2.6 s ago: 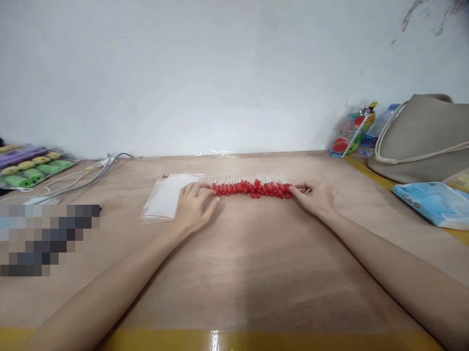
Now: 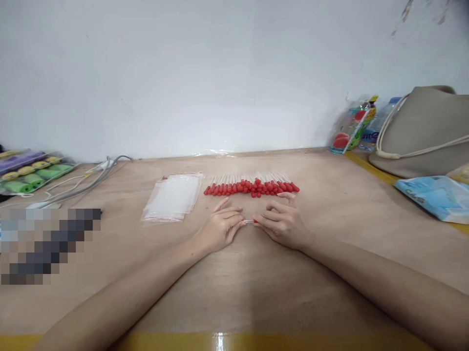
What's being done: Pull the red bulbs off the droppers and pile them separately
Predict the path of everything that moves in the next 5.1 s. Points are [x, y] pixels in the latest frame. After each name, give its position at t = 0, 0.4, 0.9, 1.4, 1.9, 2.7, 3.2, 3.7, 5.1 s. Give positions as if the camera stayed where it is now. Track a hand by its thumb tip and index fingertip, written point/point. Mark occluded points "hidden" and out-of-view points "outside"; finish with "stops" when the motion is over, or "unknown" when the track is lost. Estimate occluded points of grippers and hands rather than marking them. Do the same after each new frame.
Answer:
red dropper bulb: [256, 221] [256, 222] [268, 198] [270, 200] [271, 201] stops
clear glass dropper tube: [246, 222] [247, 223] [229, 200] [238, 203] [242, 208] stops
red dropper bulb: hidden hidden hidden hidden hidden [232, 182] [232, 213] [239, 219] [240, 228]
clear glass dropper tube: hidden hidden hidden hidden hidden hidden [249, 213] [249, 218] [251, 227]
left hand: [243, 223]/[246, 224] [243, 224]/[246, 224] [222, 208]/[228, 202] [235, 208]/[239, 209] [253, 218]/[250, 210] [236, 178]/[235, 184] [224, 214]/[226, 211] [243, 224]/[248, 215] [240, 228]/[242, 230]
right hand: [258, 221]/[254, 222] [259, 222]/[252, 223] [272, 202]/[264, 198] [269, 201]/[271, 203] [272, 202]/[276, 205] [283, 188]/[284, 193] [260, 220]/[255, 206] [255, 220]/[255, 220] [269, 229]/[258, 227]

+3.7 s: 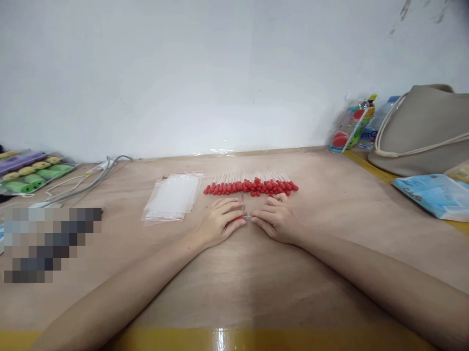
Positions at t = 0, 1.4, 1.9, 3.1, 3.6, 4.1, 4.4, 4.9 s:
red dropper bulb: [239, 217] [239, 225] [205, 191] [199, 198] stops
clear glass dropper tube: [248, 216] [250, 226] [259, 200] [251, 205] stops
red dropper bulb: hidden hidden hidden [239, 188] [232, 191] [243, 217] [243, 218] [245, 221]
clear glass dropper tube: hidden hidden hidden hidden [240, 179] [255, 218] [254, 217] [252, 220]
left hand: [243, 223]/[247, 214] [239, 226]/[241, 229] [209, 194]/[213, 187] [244, 190]/[243, 186] [226, 202]/[230, 197] [232, 223]/[240, 220] [247, 225]/[249, 213] [246, 223]/[250, 218]
right hand: [255, 219]/[254, 219] [268, 227]/[258, 225] [268, 205]/[260, 200] [255, 210]/[258, 207] [269, 207]/[264, 193] [259, 221]/[253, 212] [259, 221]/[253, 216] [257, 223]/[248, 219]

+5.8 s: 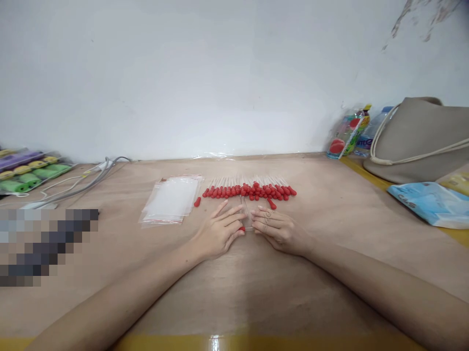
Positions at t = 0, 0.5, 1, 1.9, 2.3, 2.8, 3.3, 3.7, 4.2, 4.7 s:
red dropper bulb: [243, 229] [241, 230] [198, 190] [197, 199] stops
clear glass dropper tube: [250, 229] [250, 230] [256, 203] [250, 207] stops
red dropper bulb: hidden hidden hidden hidden [233, 185] [237, 215] [241, 221] [243, 223] [245, 228] [243, 230]
clear glass dropper tube: hidden hidden hidden hidden hidden [250, 212] [250, 223] [249, 223] [249, 228] [249, 231]
left hand: [242, 233]/[243, 232] [238, 231]/[242, 230] [198, 193]/[201, 188] [247, 193]/[245, 188] [239, 184]/[239, 184] [229, 218]/[234, 215] [243, 229]/[247, 215] [245, 226]/[247, 221] [245, 230]/[244, 231] [244, 233]/[242, 238]
right hand: [261, 231]/[250, 229] [268, 231]/[254, 227] [266, 211]/[257, 204] [247, 215]/[251, 211] [257, 212]/[256, 209] [257, 222]/[250, 203] [255, 225]/[246, 218] [253, 226]/[244, 218] [255, 231]/[246, 226] [259, 233]/[248, 229]

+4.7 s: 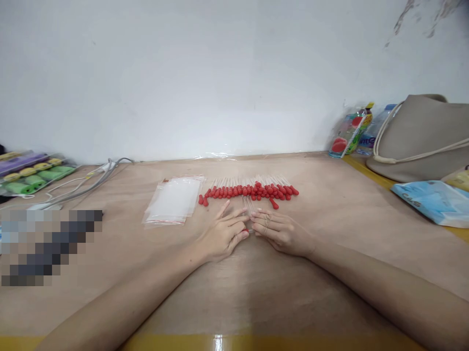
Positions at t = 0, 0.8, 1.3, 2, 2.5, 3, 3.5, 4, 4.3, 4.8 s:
red dropper bulb: [246, 230] [244, 234] [221, 205] [196, 197] stops
clear glass dropper tube: [251, 231] [251, 233] [260, 211] [257, 207] hidden hidden hidden hidden hidden hidden
red dropper bulb: hidden hidden hidden hidden hidden [237, 189] [232, 219] [240, 223] [243, 225] [246, 227]
clear glass dropper tube: hidden hidden hidden hidden hidden hidden [249, 213] [253, 224] [252, 225] [251, 228]
left hand: [247, 233]/[245, 238] [243, 236]/[243, 240] [219, 206]/[222, 211] [203, 196]/[201, 192] [243, 192]/[240, 189] [243, 188]/[239, 191] [225, 224]/[227, 221] [236, 230]/[240, 216] [248, 227]/[251, 220] [247, 229]/[249, 227]
right hand: [262, 233]/[251, 229] [265, 234]/[252, 230] [269, 215]/[263, 210] [263, 208]/[261, 212] [257, 210]/[258, 213] [250, 220]/[251, 207] [261, 221]/[259, 200] [256, 226]/[250, 221] [256, 228]/[249, 223] [256, 232]/[248, 227]

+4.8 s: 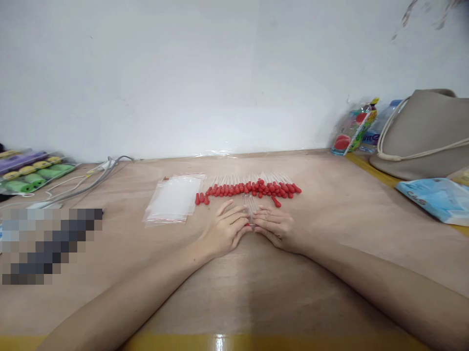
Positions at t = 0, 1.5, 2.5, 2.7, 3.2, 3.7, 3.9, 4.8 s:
red dropper bulb: [248, 225] [187, 196] hidden hidden hidden hidden hidden hidden
clear glass dropper tube: [253, 226] [259, 207] hidden hidden hidden hidden hidden hidden
red dropper bulb: hidden hidden [260, 179] [252, 174] [238, 214] [243, 221] [247, 222] [243, 228]
left hand: [249, 228]/[250, 225] [199, 192]/[193, 187] [263, 179]/[261, 176] [255, 173]/[253, 171] [232, 216]/[229, 218] [250, 229]/[250, 216] [250, 225]/[251, 221] [244, 229]/[246, 229]
right hand: [258, 230]/[249, 225] [264, 209]/[262, 210] [255, 222]/[259, 212] [256, 220]/[259, 210] [258, 223]/[254, 201] [257, 223]/[249, 218] [258, 225]/[249, 220] [265, 229]/[253, 226]

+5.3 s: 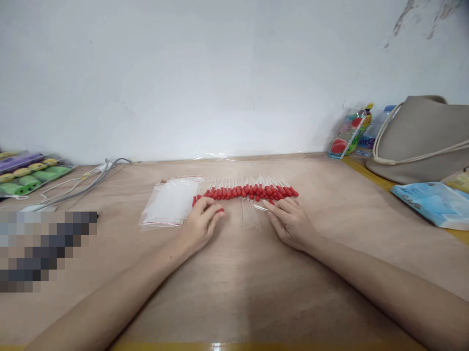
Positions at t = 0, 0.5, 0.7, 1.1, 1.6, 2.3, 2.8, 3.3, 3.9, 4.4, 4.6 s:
red dropper bulb: [221, 211] [187, 197] [185, 196] hidden hidden hidden hidden hidden hidden hidden hidden
red dropper bulb: hidden hidden hidden hidden [205, 188] [238, 223] [242, 226] [240, 229] [237, 231] [200, 190] [186, 186]
clear glass dropper tube: hidden hidden hidden hidden [211, 179] [251, 222] [248, 227] [246, 229] [247, 229] [264, 203] [263, 207]
left hand: [220, 212]/[224, 209] [197, 195]/[193, 191] [196, 192]/[193, 190] [207, 187]/[201, 191] [207, 182]/[202, 188] [239, 226]/[235, 227] [243, 230]/[246, 222] [241, 232]/[245, 229] [236, 230]/[241, 228] [200, 194]/[204, 186] [189, 189]/[187, 185]
right hand: [272, 214]/[263, 205] [262, 214]/[261, 213] [252, 222]/[256, 214] [253, 223]/[256, 212] [256, 223]/[257, 212] [254, 226]/[247, 210] [253, 227]/[245, 222] [254, 230]/[244, 228] [265, 227]/[251, 225] [271, 208]/[266, 204] [270, 208]/[267, 210]

